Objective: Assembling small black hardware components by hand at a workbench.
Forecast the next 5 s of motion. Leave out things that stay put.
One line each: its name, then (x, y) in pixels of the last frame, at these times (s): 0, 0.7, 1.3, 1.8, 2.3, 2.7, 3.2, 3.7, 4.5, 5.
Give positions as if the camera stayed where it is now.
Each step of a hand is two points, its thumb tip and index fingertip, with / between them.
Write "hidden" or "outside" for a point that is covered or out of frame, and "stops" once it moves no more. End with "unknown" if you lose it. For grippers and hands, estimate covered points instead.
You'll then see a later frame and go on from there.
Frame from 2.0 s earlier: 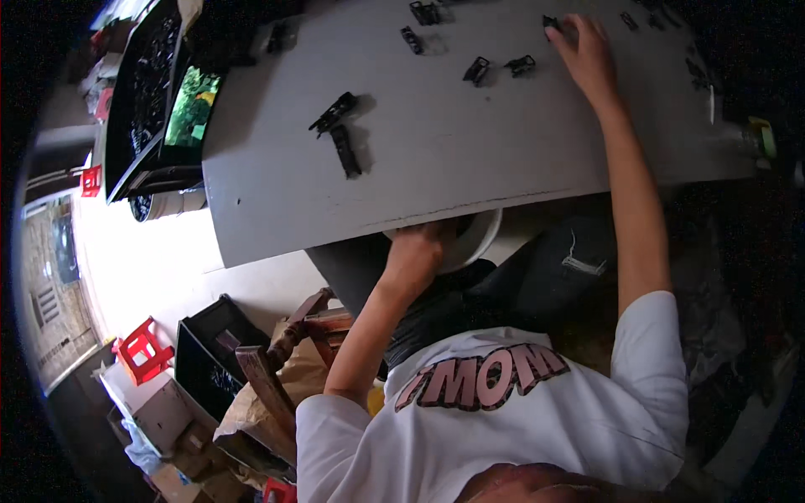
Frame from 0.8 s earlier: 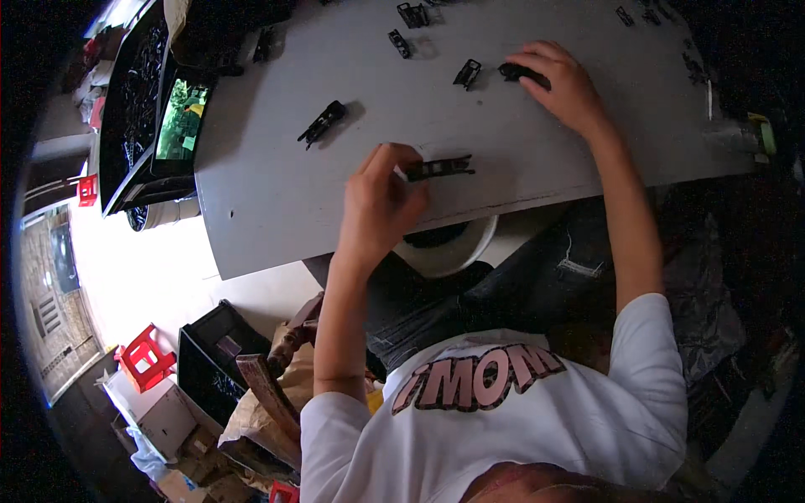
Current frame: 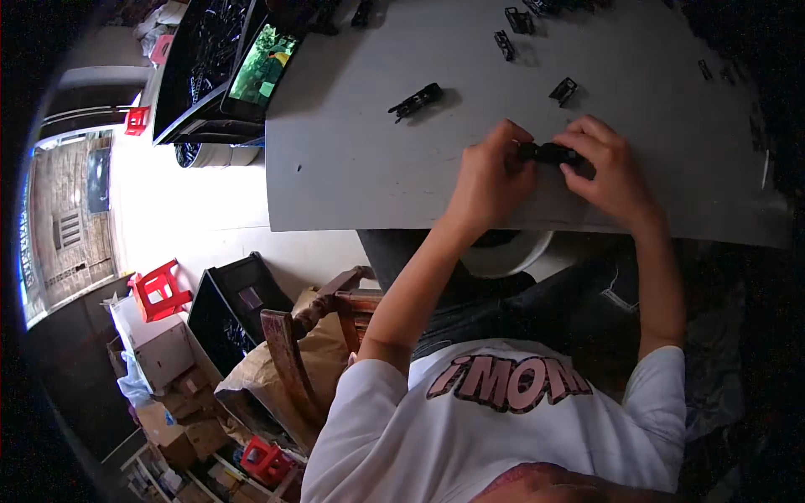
long black latch lever: (416, 102) (416, 102) (424, 99) (490, 146) (497, 146) (492, 142) (485, 149) (455, 140) hidden hidden
small black frame clip: (567, 157) (562, 176) hidden hidden hidden hidden hidden hidden hidden hidden
small black frame clip: (555, 153) (552, 173) hidden hidden hidden hidden hidden hidden hidden hidden
small black frame clip: (563, 91) (563, 91) (563, 91) (563, 91) (558, 96) (528, 138) (503, 139) (474, 141) hidden hidden
long black latch lever: (362, 13) (362, 13) (362, 13) (362, 13) (362, 13) (362, 13) (362, 13) (362, 13) (364, 11) (381, 8)
bunch of black frame clips: hidden outside outside outside outside outside outside outside outside (588, 3)
left hand: (530, 164)/(525, 141) (531, 168)/(536, 148) (425, 108)/(428, 95) (490, 155)/(485, 130) (496, 156)/(493, 132) (498, 150)/(495, 125) (502, 147)/(499, 122) (458, 125)/(458, 122) (362, 22)/(358, 17) (379, 22)/(370, 15)
right hand: (571, 165)/(561, 140) (549, 183)/(551, 168) (602, 12)/(609, 18) (605, 98)/(593, 77) (573, 107)/(557, 88) (538, 147)/(524, 125) (523, 159)/(512, 134) (506, 71)/(519, 61) (592, 3)/outside outside

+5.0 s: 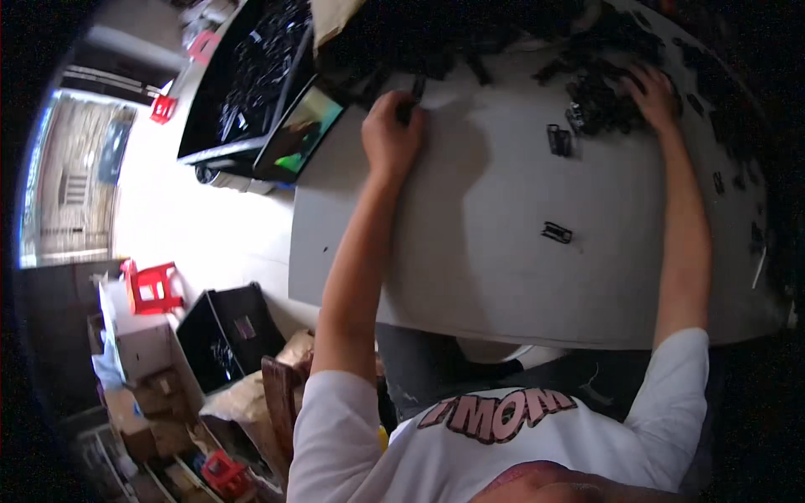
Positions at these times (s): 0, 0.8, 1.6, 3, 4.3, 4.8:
small black frame clip: (557, 233) (557, 233) (557, 233) (557, 233) (509, 302) (511, 317)
long black latch lever: (413, 99) (429, 239) (481, 305) (483, 312) (479, 303) (486, 318)
bunch of black frame clips: (606, 103) (558, 172) (571, 159) stops
left hand: (408, 112)/(400, 102) (445, 242)/(435, 222) (476, 296)/(488, 280) (481, 302)/(492, 286) (483, 301)/(490, 276) (489, 312)/(499, 283)
right hand: (611, 78)/(615, 61) (585, 157)/(578, 140) (609, 190)/(609, 177) (608, 275)/(608, 254) (519, 303)/(514, 283) (510, 317)/(519, 301)

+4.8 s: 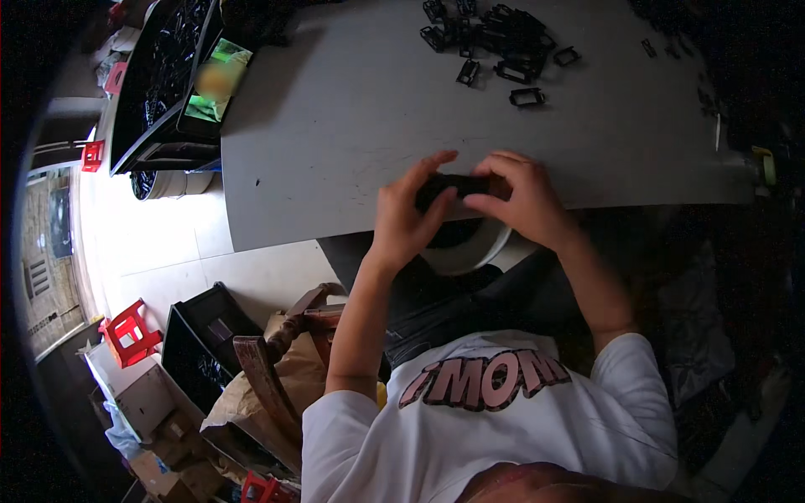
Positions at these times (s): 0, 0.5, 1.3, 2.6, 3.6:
small black frame clip: (475, 186) (497, 231) hidden hidden hidden
long black latch lever: (447, 187) (469, 232) (449, 231) hidden hidden
bunch of black latch levers: hidden hidden hidden outside (364, 61)
small black frame clip: (527, 97) (527, 97) (527, 97) (553, 123) (552, 129)
small black frame clip: (468, 73) (468, 73) (482, 134) (488, 137) (488, 137)
left hand: (451, 194)/(453, 159) (465, 240)/(468, 209) (446, 254)/(459, 234) outside (396, 100)/(383, 63)
right hand: (476, 196)/(480, 175) (491, 247)/(499, 225) (502, 135)/(491, 124) (550, 122)/(549, 111) (570, 125)/(571, 115)

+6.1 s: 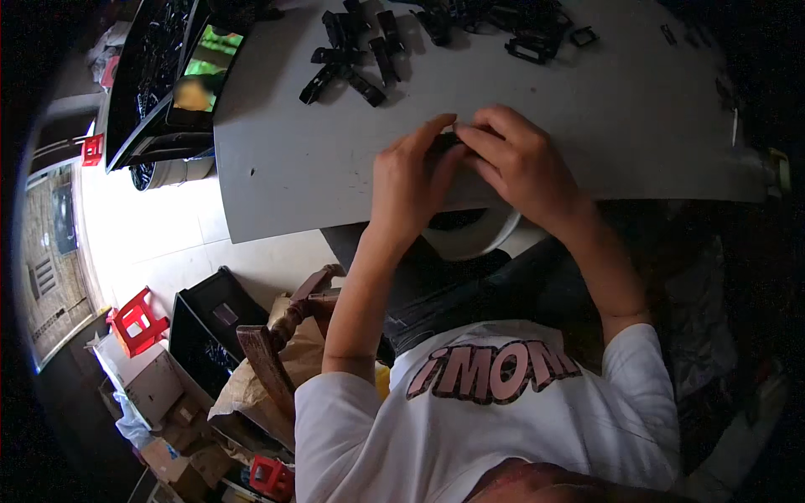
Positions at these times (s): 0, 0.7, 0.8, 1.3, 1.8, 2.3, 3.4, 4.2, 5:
small black frame clip: (527, 50) (517, 70) (525, 89) (551, 110) (555, 111) (516, 105) (518, 137) (486, 159) (424, 182)
long black latch lever: (364, 87) (364, 87) (364, 87) (364, 87) (364, 87) (364, 87) (453, 157) (458, 161) (402, 160)
small black frame clip: hidden hidden hidden hidden hidden (488, 25) (488, 25) (488, 25) (488, 51)
left hand: (449, 156)/(453, 121) (385, 83)/(395, 64) (402, 57)/(419, 35) (468, 30)/(464, 23) (466, 15)/(445, 11) (465, 112)/(462, 92) (448, 168)/(446, 144) (469, 163)/(467, 141) (426, 145)/(423, 140)
right hand: (476, 155)/(468, 126) (526, 81)/(529, 71) (531, 93)/(529, 83) (558, 103)/(570, 109) (572, 105)/(584, 107) (500, 103)/(509, 84) (517, 143)/(519, 121) (493, 174)/(487, 147) (491, 77)/(479, 56)

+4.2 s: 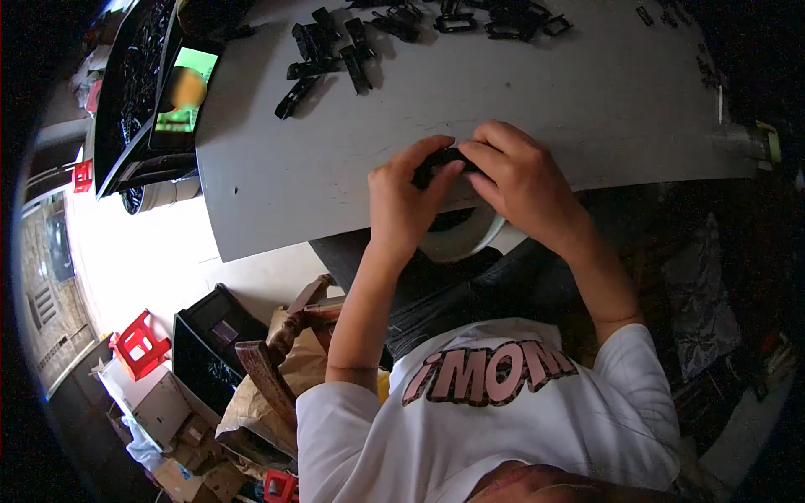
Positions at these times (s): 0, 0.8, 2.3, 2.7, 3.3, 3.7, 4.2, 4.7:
small black frame clip: (463, 160) (402, 189) hidden hidden hidden hidden hidden hidden
long black latch lever: (435, 163) (380, 168) hidden hidden hidden hidden hidden hidden
small black frame clip: (455, 23) (459, 50) (498, 121) (465, 117) (490, 122) (492, 131) (473, 147) (508, 220)
long black latch lever: (356, 69) (356, 69) (356, 69) (356, 69) (373, 75) (407, 131) (435, 155) (454, 225)
left hand: (447, 165)/(444, 143) (401, 151)/(398, 146) (409, 100)/(397, 100) (349, 89)/(329, 93) (363, 96)/(353, 80) (429, 132)/(426, 97) (446, 142)/(451, 123) (466, 230)/(461, 208)
right hand: (472, 174)/(464, 147) (464, 76)/(450, 56) (494, 125)/(503, 99) (466, 125)/(474, 105) (493, 127)/(498, 106) (491, 138)/(490, 113) (482, 159)/(475, 128) (491, 230)/(495, 212)

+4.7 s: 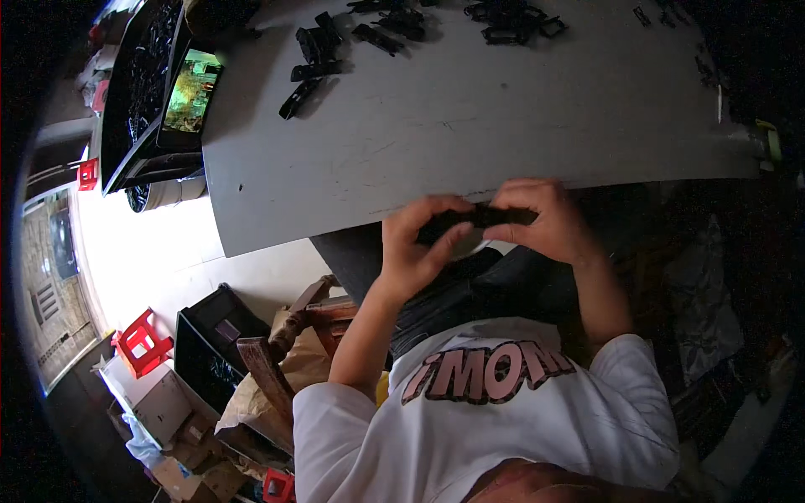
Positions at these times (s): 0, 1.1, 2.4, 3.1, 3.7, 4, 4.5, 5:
long black latch lever: hidden hidden (395, 58) (432, 138) (455, 132) (467, 140) (392, 103) hidden
small black frame clip: hidden hidden (503, 117) (505, 120) (487, 142) (500, 158) (404, 111) hidden
long black latch lever: hidden (380, 32) (380, 32) (380, 32) (380, 32) (380, 32) (380, 32) (388, 46)
small black frame clip: (552, 28) (552, 28) (552, 28) (552, 28) (552, 28) (552, 28) (552, 28) (547, 81)
left hand: (465, 227)/(460, 205) (438, 86)/(438, 54) (383, 76)/(385, 55) (414, 117)/(416, 121) (460, 127)/(455, 108) (471, 140)/(469, 110) (379, 71)/(380, 68) (375, 61)/(377, 48)
right hand: (490, 227)/(494, 209) (530, 114)/(531, 95) (544, 89)/(557, 81) (506, 124)/(510, 102) (484, 147)/(484, 114) (493, 170)/(495, 145) (550, 56)/(544, 44) (555, 88)/(550, 71)

